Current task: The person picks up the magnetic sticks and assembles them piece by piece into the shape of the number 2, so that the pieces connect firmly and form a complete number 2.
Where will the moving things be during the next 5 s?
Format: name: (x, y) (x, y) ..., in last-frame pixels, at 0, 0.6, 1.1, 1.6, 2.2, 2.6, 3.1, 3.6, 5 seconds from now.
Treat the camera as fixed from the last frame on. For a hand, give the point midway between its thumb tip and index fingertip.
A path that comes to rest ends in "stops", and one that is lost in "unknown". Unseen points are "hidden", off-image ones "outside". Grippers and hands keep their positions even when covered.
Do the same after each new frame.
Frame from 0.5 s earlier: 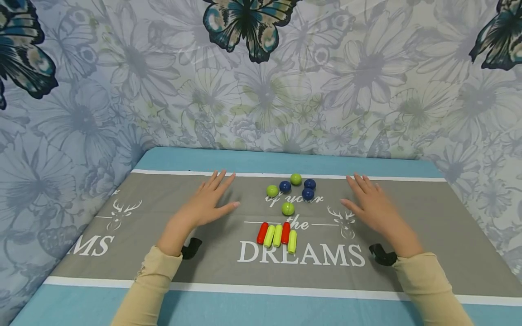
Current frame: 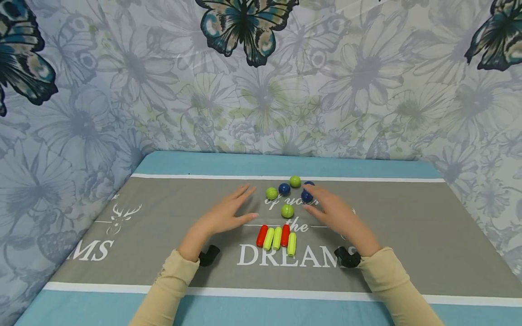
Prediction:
green magnetic ball: (287, 211) (287, 211) (287, 211) (287, 210) (286, 207) (286, 205) (290, 208) (298, 211) (302, 209)
red magnetic stick: (262, 235) (262, 235) (262, 236) (262, 231) (262, 213) (270, 206) (274, 207) (282, 209) (285, 207)
left hand: (250, 201) (256, 227) (258, 235) (258, 230) (260, 214) (263, 205) (266, 206) (271, 210) (263, 198)
right hand: (297, 197) (281, 207) (277, 210) (278, 209) (278, 206) (278, 203) (275, 206) (279, 210) (283, 208)

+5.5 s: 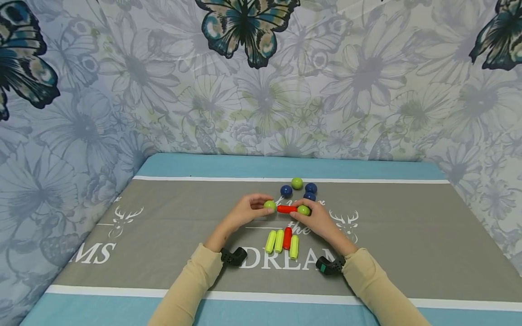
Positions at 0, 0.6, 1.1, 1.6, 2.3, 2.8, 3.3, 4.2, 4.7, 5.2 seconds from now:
yellow magnetic stick: (294, 247) (294, 247) (294, 247) (294, 247) (306, 229) (300, 224) (298, 223) stops
left hand: (266, 205) (277, 211) (275, 210) (274, 208) (273, 208) (272, 208) (273, 208) (273, 205) (275, 188) (282, 190)
right hand: (285, 210) (284, 210) (289, 207) (289, 237) (296, 230) (293, 220) (292, 216) (289, 207) stops

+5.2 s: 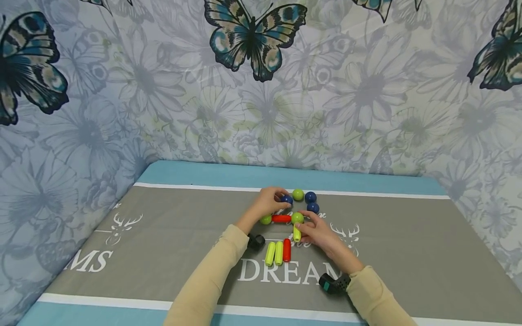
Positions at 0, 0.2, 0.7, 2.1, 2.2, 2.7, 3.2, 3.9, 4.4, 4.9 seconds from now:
blue magnetic ball: (286, 201) (283, 200) (288, 238) (297, 242) stops
red magnetic stick: (287, 250) (287, 250) (287, 250) (287, 250) (287, 250) (287, 250) (285, 240) (287, 233) (279, 240) (281, 240)
left hand: (283, 200) (280, 200) (283, 239) (292, 242) (291, 242) (283, 250) (281, 240) (279, 228) (272, 237) (273, 238)

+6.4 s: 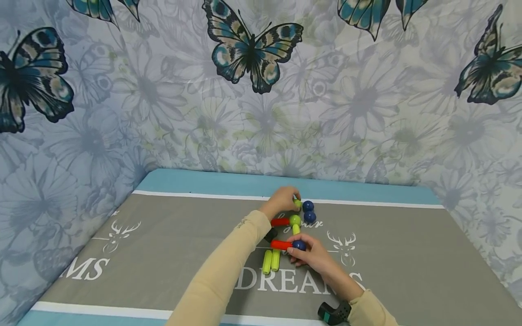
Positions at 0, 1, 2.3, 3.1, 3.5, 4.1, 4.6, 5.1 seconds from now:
green magnetic ball: hidden (265, 223) (266, 218) (265, 213) stops
green magnetic ball: (297, 203) (277, 209) (265, 238) (262, 235) stops
yellow magnetic stick: (267, 262) (267, 262) (267, 262) (267, 262) (267, 262) (268, 260) (260, 252) (260, 252)
left hand: (293, 204) (275, 209) (262, 238) (258, 234) (247, 245) (266, 260) (255, 250) (253, 244)
right hand: (280, 246) (280, 245) (282, 241) (272, 239) stops

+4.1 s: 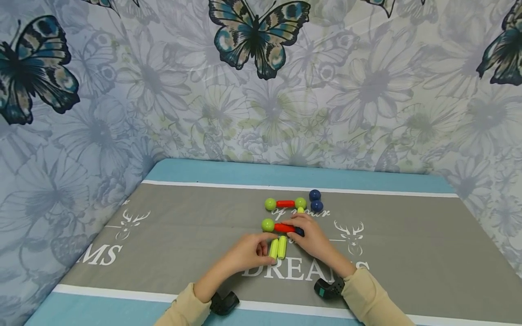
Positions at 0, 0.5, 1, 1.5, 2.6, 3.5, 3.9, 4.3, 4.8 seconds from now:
yellow magnetic stick: (273, 250) (265, 242) (265, 242) (266, 242) stops
blue magnetic ball: (316, 206) (316, 206) (316, 206) (316, 206) (316, 209) (267, 262) (262, 258) stops
left hand: (271, 250) (261, 239) (258, 234) (262, 226) (261, 224) (260, 224) (260, 224) (259, 226) (258, 233)
right hand: (278, 228) (278, 228) (278, 228) (278, 228) (308, 208) (261, 259) stops

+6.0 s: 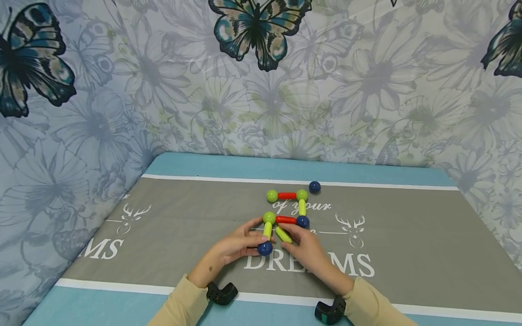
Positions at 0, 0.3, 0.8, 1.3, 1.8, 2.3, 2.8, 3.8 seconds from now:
yellow magnetic stick: (284, 235) (284, 235) (285, 246) stops
blue magnetic ball: (315, 187) (315, 187) (315, 187) (315, 187) (315, 187) (315, 187) (315, 188) (322, 212)
right hand: (273, 234) (276, 232) (282, 241) (279, 245) (280, 242) (313, 191) (308, 179) (315, 207)

